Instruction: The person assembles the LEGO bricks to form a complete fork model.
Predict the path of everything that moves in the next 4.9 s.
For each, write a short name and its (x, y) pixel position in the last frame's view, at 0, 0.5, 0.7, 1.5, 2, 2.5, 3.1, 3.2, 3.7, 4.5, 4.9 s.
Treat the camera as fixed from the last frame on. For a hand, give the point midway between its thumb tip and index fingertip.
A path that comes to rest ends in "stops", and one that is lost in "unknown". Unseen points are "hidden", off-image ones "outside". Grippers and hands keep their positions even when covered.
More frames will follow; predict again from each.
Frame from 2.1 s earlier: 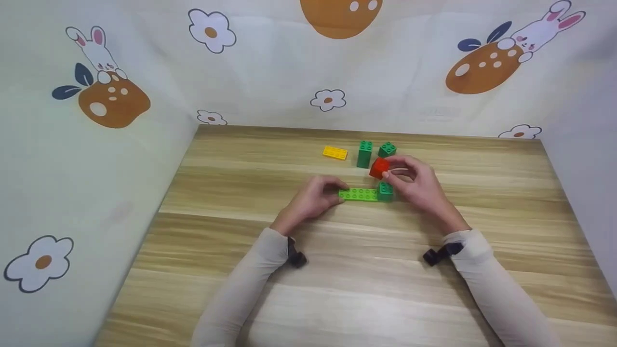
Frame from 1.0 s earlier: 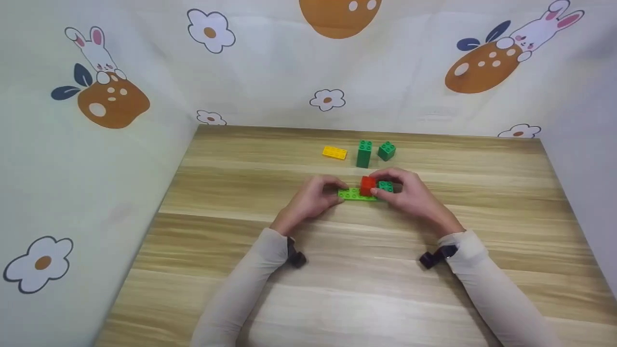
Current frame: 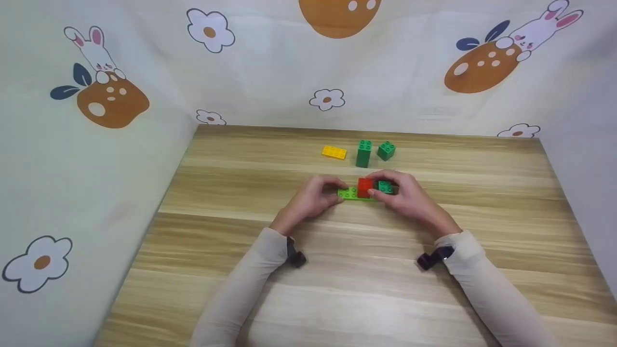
right hand: (364, 189) (363, 191) (363, 191) (363, 193) (364, 192) (365, 193) (366, 189) (367, 185) (392, 159) (385, 152) (388, 151)

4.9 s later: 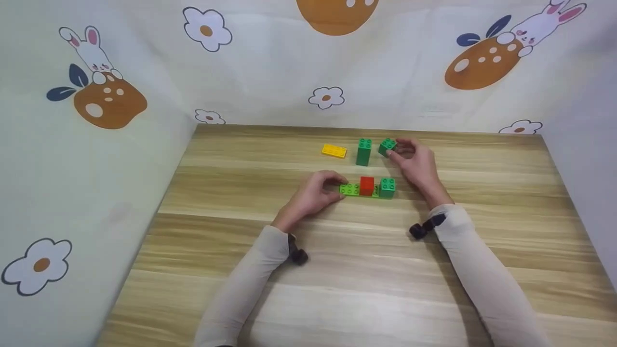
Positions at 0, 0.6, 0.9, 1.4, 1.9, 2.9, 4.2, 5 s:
green square brick: (387, 147) (388, 150) (387, 155) (386, 154) (380, 155) (354, 167) (347, 185) (345, 185)
right hand: (388, 149) (387, 151) (388, 156) (388, 155) (383, 155) (355, 168) (346, 186) (345, 187)

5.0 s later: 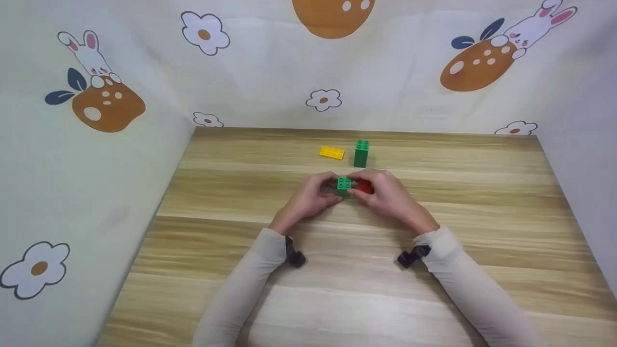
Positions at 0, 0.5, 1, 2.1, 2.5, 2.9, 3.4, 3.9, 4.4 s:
right hand: (343, 188) (343, 189) (343, 189) (342, 189) (343, 189) (342, 189) (343, 189) (358, 185) (381, 195)

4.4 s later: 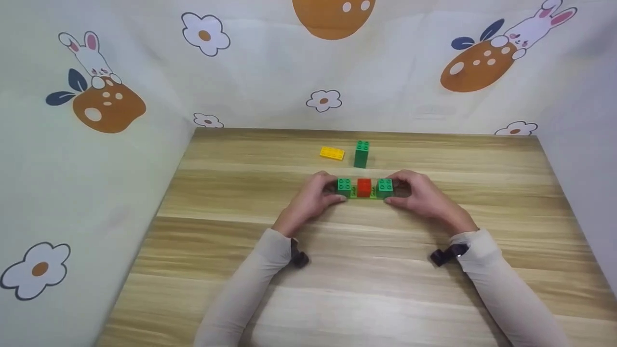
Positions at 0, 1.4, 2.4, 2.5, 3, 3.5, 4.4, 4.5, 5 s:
red square brick: (363, 188) (364, 187) (364, 187) (364, 187) (364, 185) (366, 178) stops
green square brick: (344, 188) (344, 187) (344, 187) (344, 187) (344, 185) (345, 177) stops
yellow flat plate: (332, 153) (332, 153) (334, 164) (334, 166) (333, 174) (339, 186) (355, 191) stops
left hand: (341, 195) (323, 156) (324, 169) (324, 170) (322, 178) (330, 188) (343, 194) (343, 193) (337, 185)

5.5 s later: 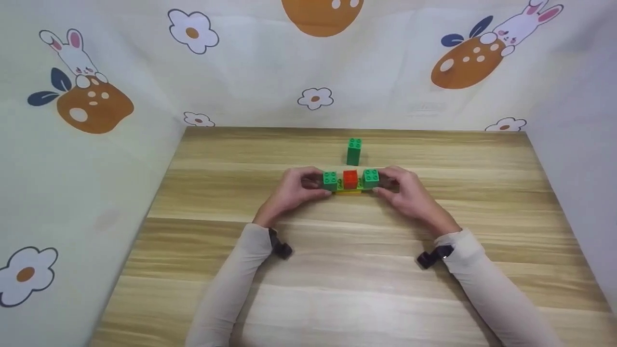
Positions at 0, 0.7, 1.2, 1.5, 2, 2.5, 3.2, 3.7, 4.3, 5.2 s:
left hand: (326, 190) (325, 188) (327, 188) (327, 188) (327, 188) (328, 188) (330, 191) (329, 190) (324, 161) (351, 146)

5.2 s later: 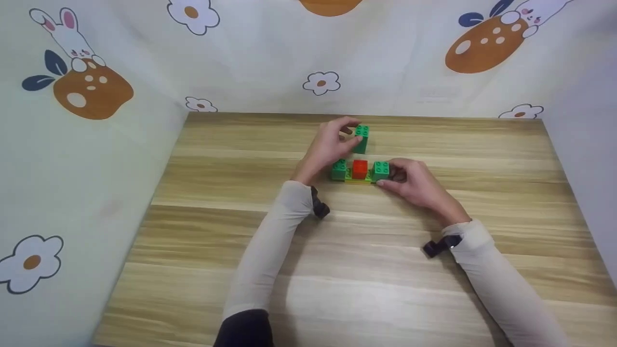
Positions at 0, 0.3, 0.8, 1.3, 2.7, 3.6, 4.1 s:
red square brick: (360, 169) (360, 168) (366, 163) (375, 151) (372, 146) (368, 149) (368, 148)
long lime green plate: (360, 179) (360, 179) (366, 174) (374, 162) (372, 158) (368, 160) (368, 160)
green square brick: (381, 171) (381, 170) (387, 165) (397, 153) (397, 147) (392, 149) (391, 148)
green square brick: (338, 170) (339, 169) (345, 162) (353, 151) (349, 145) (345, 147) (344, 147)
yellow flat plate: (359, 182) (359, 182) (364, 176) (373, 166) (370, 161) stops
tall green brick: (361, 139) (359, 139) (345, 141) (345, 144) (362, 172) stops
left hand: (358, 134) (358, 134) (343, 137) (341, 142) (356, 165) (340, 154) (339, 155)
right hand: (374, 181) (375, 179) (382, 174) (391, 162) (392, 156) (388, 157) (386, 159)

